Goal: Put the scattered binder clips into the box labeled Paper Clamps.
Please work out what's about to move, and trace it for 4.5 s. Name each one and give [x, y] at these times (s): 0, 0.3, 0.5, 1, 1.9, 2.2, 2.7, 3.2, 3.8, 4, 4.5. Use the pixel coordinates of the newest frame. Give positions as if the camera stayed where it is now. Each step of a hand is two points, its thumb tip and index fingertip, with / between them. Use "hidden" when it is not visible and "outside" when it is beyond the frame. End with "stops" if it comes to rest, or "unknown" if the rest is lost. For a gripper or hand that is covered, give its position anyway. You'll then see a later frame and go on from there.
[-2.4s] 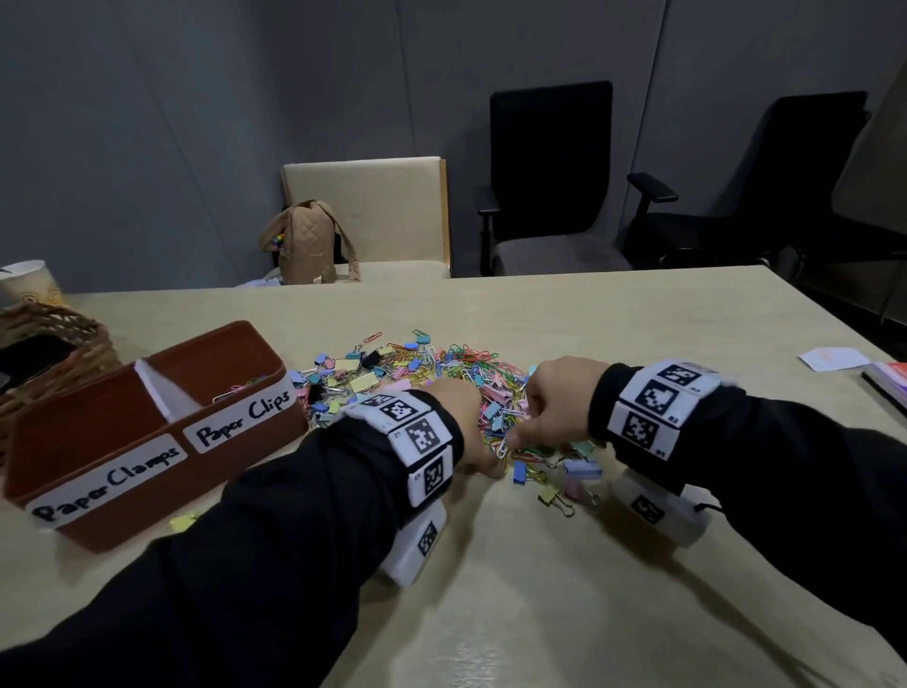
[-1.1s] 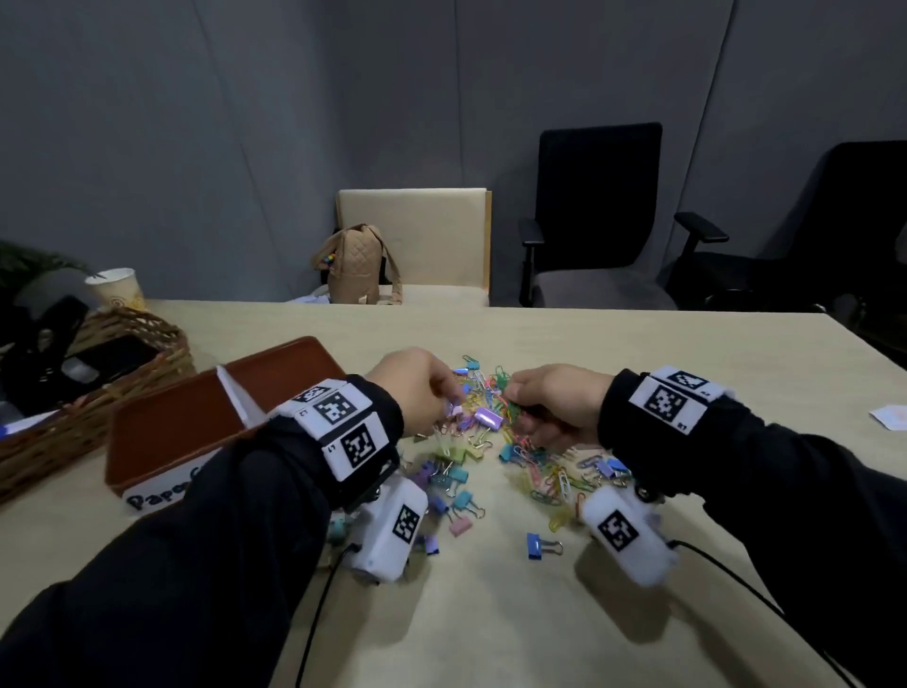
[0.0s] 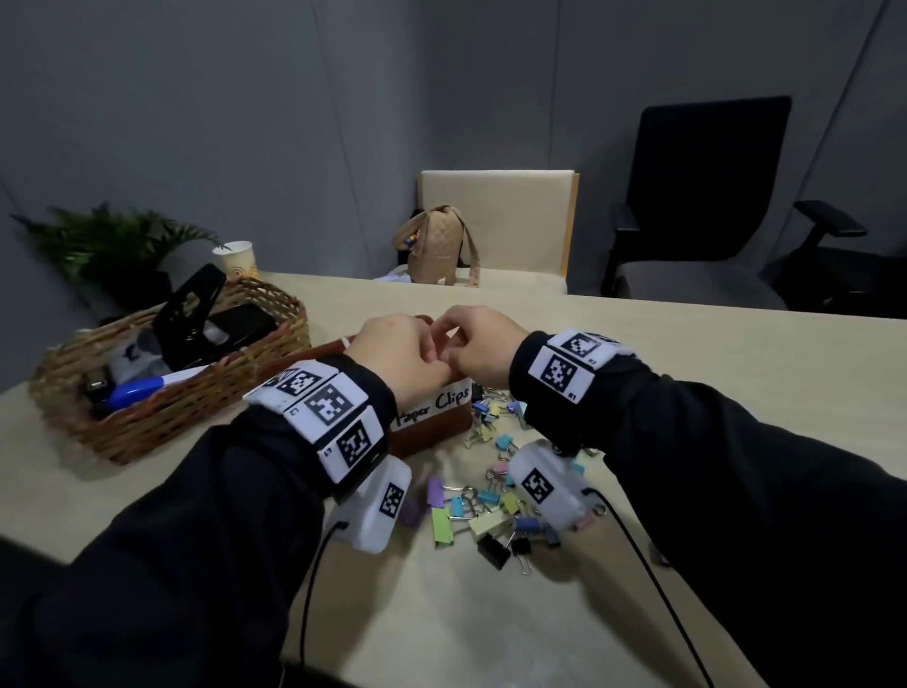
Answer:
large green paper clip: hidden hidden hidden hidden [687, 517] [687, 517] [687, 517] [687, 517] [687, 517] [687, 517] [694, 630]
small red paper clip: hidden hidden hidden hidden hidden hidden hidden [634, 477] [484, 336] hidden hidden
left hand: [446, 360]/[432, 369] [533, 423]/[507, 421] [579, 452]/[559, 444] [692, 517]/[662, 474] [659, 483]/[662, 481] [619, 467]/[628, 462] [645, 512]/[657, 490] [636, 477]/[634, 477] [485, 328]/[486, 334] [442, 339]/[443, 344] [694, 608]/[621, 553]
right hand: [443, 355]/[430, 335] [536, 388]/[535, 373] [659, 436]/[651, 435] [738, 516]/[710, 476] [710, 508]/[695, 479] [714, 487]/[711, 490] [718, 460]/[705, 472] [736, 454]/[699, 452] [635, 397]/[698, 436] [642, 412]/[667, 442] [672, 524]/[641, 485]

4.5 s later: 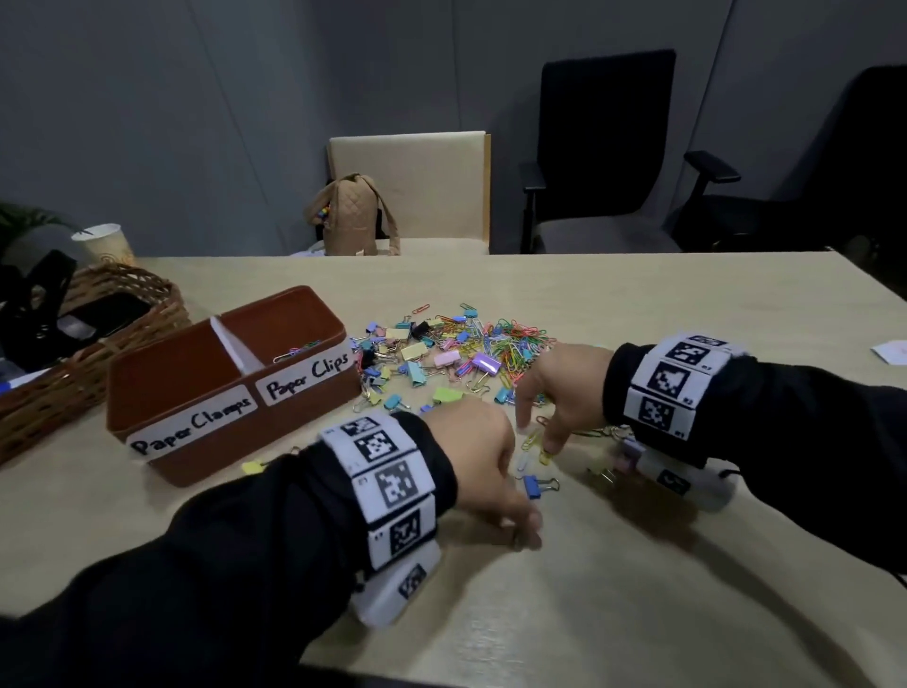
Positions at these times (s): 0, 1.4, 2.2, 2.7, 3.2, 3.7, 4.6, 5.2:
yellow paper clips: [540, 452] [555, 299] [381, 298] hidden hidden hidden hidden hidden
left hand: [542, 522]/[487, 486] [518, 454]/[510, 435] [292, 316]/[298, 317] [338, 374]/[314, 386] [496, 430]/[512, 420] [503, 437]/[502, 436] [548, 422]/[544, 418] [548, 364]/[525, 390]
right hand: [538, 454]/[514, 424] [542, 289]/[541, 291] [417, 306]/[377, 305] [325, 306]/[291, 285] [529, 391]/[519, 383] [576, 418]/[571, 413] [617, 378]/[649, 378] [632, 338]/[649, 342]

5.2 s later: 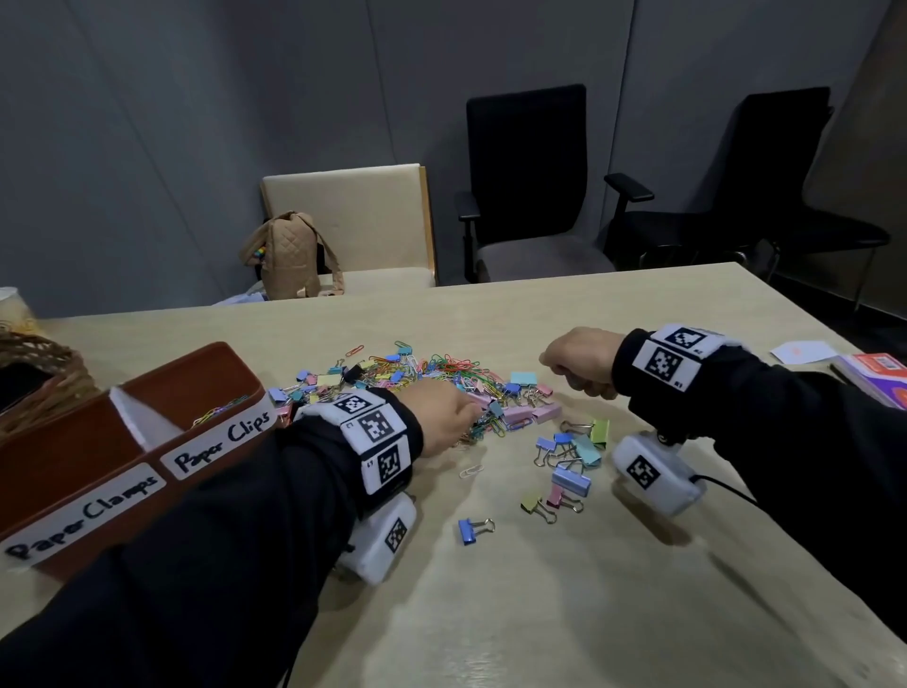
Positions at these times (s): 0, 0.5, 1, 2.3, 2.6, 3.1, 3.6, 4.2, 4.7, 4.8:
left hand: [475, 400]/[453, 429] [480, 468]/[466, 467] [475, 469]/[466, 456] [453, 452]/[435, 453] [436, 393]/[419, 407] [421, 402]/[445, 413] [459, 441]/[454, 439] [438, 403]/[426, 411] [421, 407]/[429, 424] [432, 407]/[435, 420]
right hand: [554, 365]/[568, 368] [525, 412]/[539, 400] [533, 429]/[523, 425] [525, 437]/[536, 431] [502, 366]/[520, 383] [476, 390]/[493, 389] [489, 412]/[503, 393] [490, 394]/[511, 398] [502, 413]/[479, 390] [492, 407]/[489, 385]

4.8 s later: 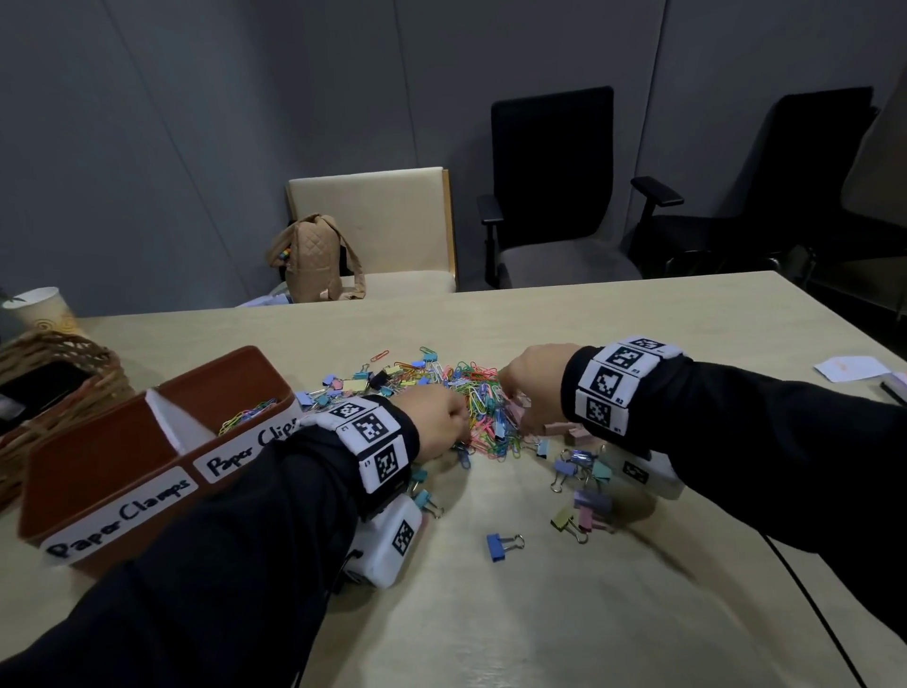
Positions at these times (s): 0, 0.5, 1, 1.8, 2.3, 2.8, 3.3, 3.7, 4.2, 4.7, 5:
tangle of blue and yellow paper clips: hidden hidden hidden hidden hidden hidden hidden [501, 430] [468, 338] [303, 307] [233, 347]
left hand: [460, 417]/[462, 430] [503, 438]/[495, 421] [505, 434]/[513, 417] [517, 447]/[504, 439] [535, 445]/[514, 435] [459, 462]/[454, 463] [485, 441]/[505, 410] [483, 443]/[473, 436] [435, 362]/[429, 383] [229, 359]/[226, 388] [221, 378]/[206, 405]
right hand: [520, 419]/[517, 395] [531, 430]/[513, 397] [574, 424]/[594, 395] [528, 449]/[552, 428] [551, 443]/[552, 448] [548, 391]/[564, 407] [507, 476]/[521, 427] [509, 437]/[526, 439] [466, 352]/[489, 362] [297, 311]/[305, 335] [232, 362]/[251, 373]

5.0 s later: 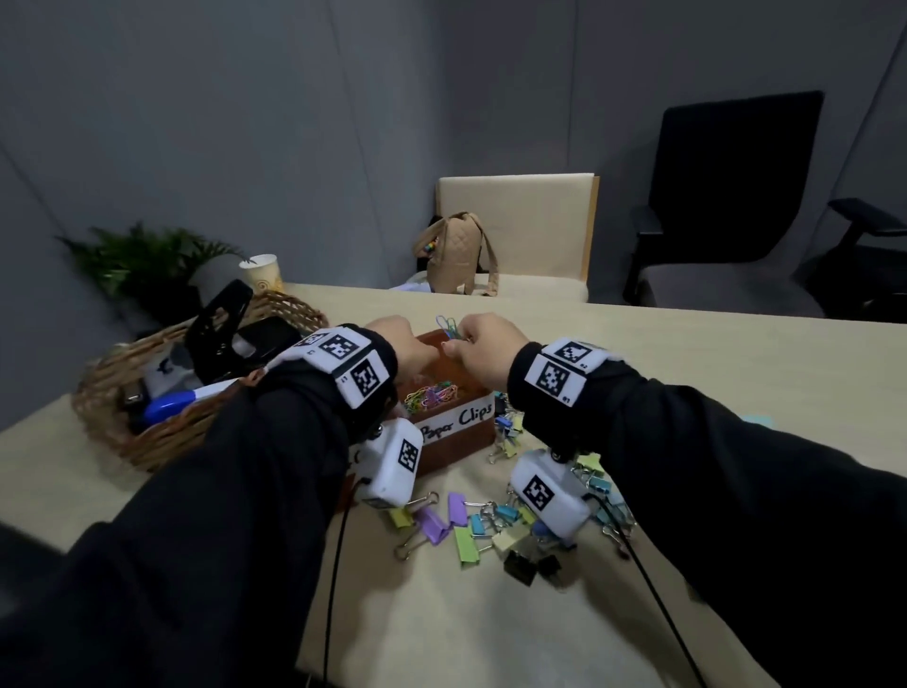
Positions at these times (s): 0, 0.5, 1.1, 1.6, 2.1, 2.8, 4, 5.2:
yellow-green paper clips: hidden hidden hidden hidden hidden hidden [750, 402] [513, 348]
left hand: [434, 355]/[421, 377] [449, 341]/[443, 351] [613, 424]/[622, 418] [626, 446]/[624, 443] [579, 442]/[571, 424] [646, 464]/[643, 457] [677, 504]/[660, 497] [458, 377]/[459, 370]
right hand: [444, 342]/[463, 356] [467, 357]/[450, 334] [716, 432]/[695, 427] [722, 469]/[700, 426] [758, 427]/[742, 453] [743, 447]/[750, 441] [772, 423]/[782, 424] [528, 369]/[533, 362]

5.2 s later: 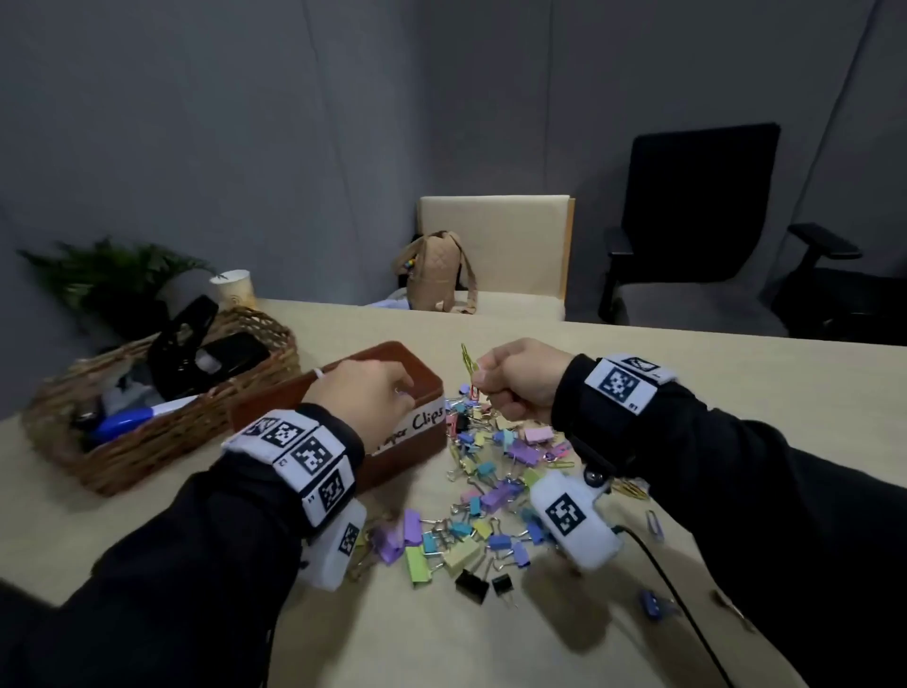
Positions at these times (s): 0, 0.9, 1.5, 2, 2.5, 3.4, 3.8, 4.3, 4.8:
pink and yellow paper clips: hidden hidden hidden hidden hidden [589, 435] [514, 387] [393, 375] hidden
bunch of green paper clips: hidden hidden hidden hidden hidden [650, 448] [559, 379] [434, 345] hidden
left hand: [415, 393]/[417, 386] [476, 426]/[470, 431] [604, 447]/[611, 425] [624, 463]/[622, 436] [632, 513]/[620, 458] [594, 447]/[598, 432] [521, 411]/[524, 393] [402, 387]/[398, 370] [475, 393]/[459, 395]
right hand: [484, 385]/[487, 379] [500, 372]/[495, 364] [680, 429]/[649, 424] [669, 486]/[647, 443] [684, 490]/[617, 445] [656, 463]/[672, 451] [566, 397]/[575, 392] [437, 367]/[447, 360] [486, 402]/[489, 393]

